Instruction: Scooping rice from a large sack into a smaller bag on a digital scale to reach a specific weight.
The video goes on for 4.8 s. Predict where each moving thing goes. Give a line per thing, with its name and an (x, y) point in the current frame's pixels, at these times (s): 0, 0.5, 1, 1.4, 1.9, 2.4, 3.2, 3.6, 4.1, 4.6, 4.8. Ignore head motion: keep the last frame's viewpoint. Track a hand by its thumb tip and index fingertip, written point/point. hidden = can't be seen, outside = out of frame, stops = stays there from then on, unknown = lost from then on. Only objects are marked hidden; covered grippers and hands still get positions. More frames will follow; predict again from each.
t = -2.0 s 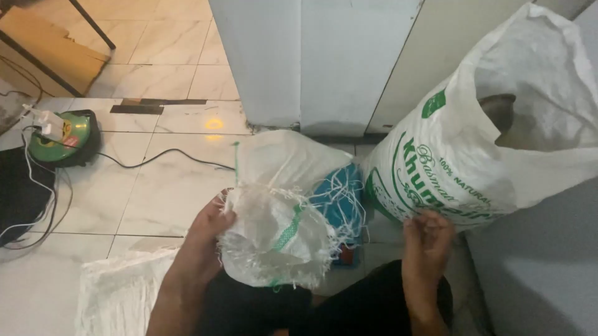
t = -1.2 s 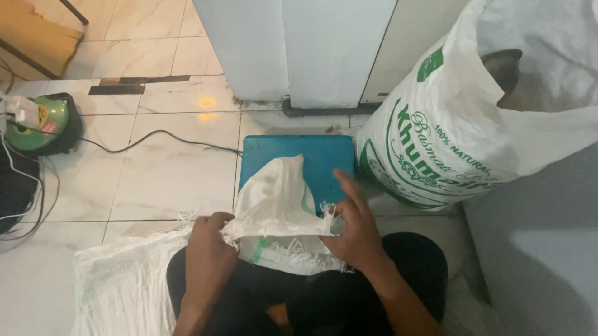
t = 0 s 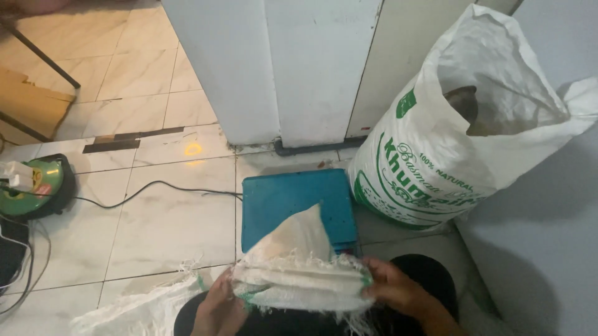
small white woven bag with green stripes: (299, 268) (304, 276) (308, 258) (312, 263) (311, 277) (315, 273) (322, 291) (317, 304) (319, 317) (313, 312) (304, 300)
left hand: (230, 276)/(253, 256) (245, 275)/(250, 264) (268, 274)/(265, 258) (268, 277)/(268, 274) (258, 272)/(268, 266) (273, 287)/(277, 292) (274, 313)/(284, 288) (291, 333)/(287, 327) outside (255, 315)/(270, 302) (254, 302)/(269, 281)
right hand: (363, 290)/(349, 268) (359, 291)/(354, 295) (355, 243)/(366, 228) (362, 237)/(340, 249) (369, 252)/(344, 248) (368, 273)/(374, 260) (355, 297)/(357, 288) (349, 320)/(339, 318) (352, 328)/(350, 323) (366, 288)/(352, 283) (360, 283)/(361, 272)

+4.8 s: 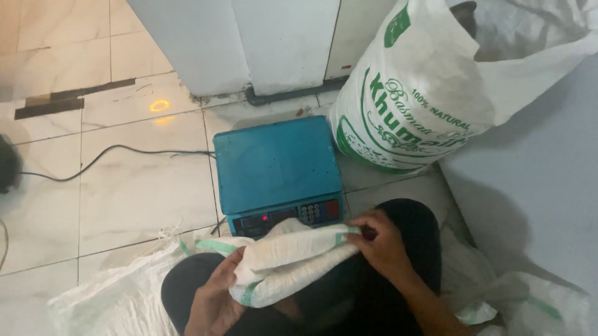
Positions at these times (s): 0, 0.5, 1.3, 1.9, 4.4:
small white woven bag with green stripes: (292, 261) (293, 223) (304, 206) (293, 208) (272, 156)
stainless steel bowl: (464, 19) (464, 19) (464, 19) (464, 19) (486, 6)
left hand: (237, 272)/(252, 247) (235, 248)/(246, 241) (272, 247)/(278, 236) (258, 222)/(238, 192) (255, 176)/(240, 147)
right hand: (348, 238)/(348, 226) (340, 227)/(332, 226) (361, 181)/(348, 171) (345, 171)/(350, 160) (496, 27)/(483, 17)

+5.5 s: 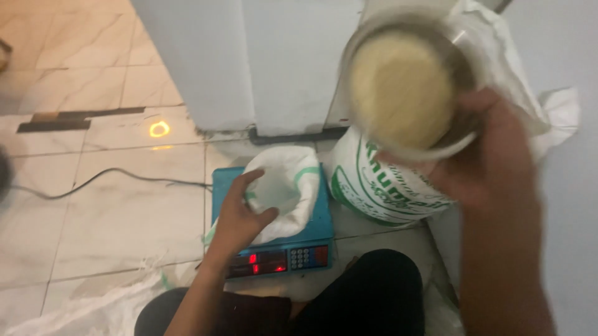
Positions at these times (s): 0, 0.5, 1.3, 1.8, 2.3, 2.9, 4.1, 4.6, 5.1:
stainless steel bowl: (411, 86) (324, 157) (315, 164) (314, 165) (311, 164) (305, 167) (337, 167) (539, 42) (448, 103)
left hand: (273, 208)/(265, 173) (278, 203)/(271, 167) (277, 208)/(267, 172) (280, 208)/(270, 172) (279, 208)/(268, 174) (275, 206)/(267, 176) (246, 206)/(267, 166) (253, 213)/(265, 179) (263, 215)/(255, 185)
right hand: (449, 112)/(441, 72) (339, 172)/(356, 128) (330, 177)/(336, 134) (331, 175)/(333, 134) (327, 175)/(327, 133) (320, 180)/(315, 139) (335, 189)/(379, 148) (519, 73)/(510, 78) (410, 104)/(426, 90)

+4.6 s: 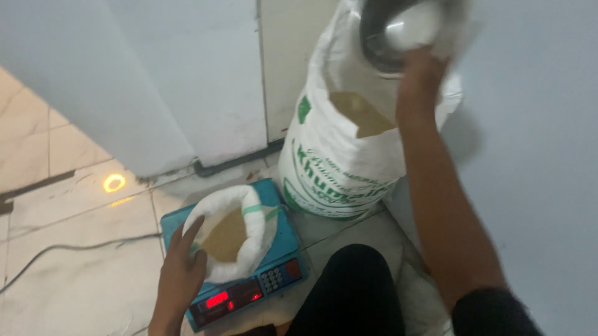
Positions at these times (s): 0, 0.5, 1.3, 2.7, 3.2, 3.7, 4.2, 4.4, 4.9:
small white woven bag with green stripes: (229, 233) (228, 234) (231, 237) (206, 240) (211, 241) (210, 243) (212, 242) (209, 243) (211, 257)
stainless steel bowl: (407, 30) (353, 101) (355, 84) (244, 203) (236, 205) (231, 208) (228, 210) (224, 210) (196, 227)
left hand: (197, 256)/(202, 218) (213, 254)/(198, 225) (214, 262)/(202, 232) (215, 256)/(190, 216) (212, 255)/(188, 217) (211, 257)/(186, 219) (212, 257)/(188, 220) (210, 258)/(186, 221) (206, 264)/(183, 230)
right hand: (408, 57)/(403, 63) (327, 107)/(339, 90) (371, 92)/(360, 90) (261, 208)/(273, 177) (248, 216)/(260, 180) (238, 221)/(250, 184) (230, 229)/(240, 188) (226, 233)/(235, 190) (215, 268)/(199, 243)

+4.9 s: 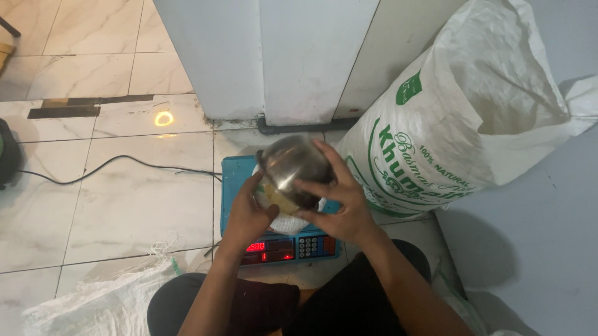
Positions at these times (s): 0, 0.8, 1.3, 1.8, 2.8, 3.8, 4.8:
small white woven bag with green stripes: (286, 205) (294, 198) (300, 199) (295, 193) (292, 191) (282, 195) (283, 195)
stainless steel bowl: (294, 172) (483, 86) (439, 93) (447, 85) (454, 77) (319, 164) (321, 164)
left hand: (282, 210)/(265, 173) (274, 210)/(266, 177) (271, 208)/(274, 193) (253, 198)/(264, 182) (282, 214)/(275, 178) (274, 207)/(261, 174) (277, 210)/(265, 175)
right hand: (298, 215)/(297, 187) (444, 91)/(478, 70) (442, 79)/(438, 84) (480, 84)/(459, 87) (525, 75)/(459, 41) (319, 188)/(343, 150) (317, 193)/(347, 148)

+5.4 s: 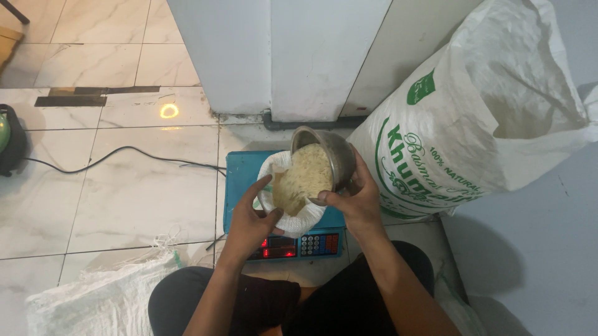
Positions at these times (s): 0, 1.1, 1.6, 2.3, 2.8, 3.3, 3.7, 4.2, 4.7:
small white woven bag with green stripes: (290, 196) (292, 214) (295, 194) (302, 195) (301, 198) (297, 200) (294, 202) (294, 207) (294, 209)
stainless steel bowl: (323, 164) (301, 182) (504, 73) (535, 70) (568, 66) (380, 157) (338, 163) (330, 167) (329, 167)
left hand: (283, 211)/(271, 175) (275, 206)/(266, 180) (273, 207)/(264, 179) (273, 211)/(273, 189) (280, 214)/(277, 201) (269, 214)/(274, 191) (276, 208)/(270, 180) (275, 211)/(270, 180) (274, 214)/(270, 182)
right hand: (317, 197)/(351, 147) (304, 220)/(318, 152) (514, 89)/(536, 69) (516, 102)/(511, 96) outside/(570, 38) (437, 152)/(392, 118) (345, 183)/(377, 139) (328, 191)/(357, 143) (323, 197)/(354, 143)

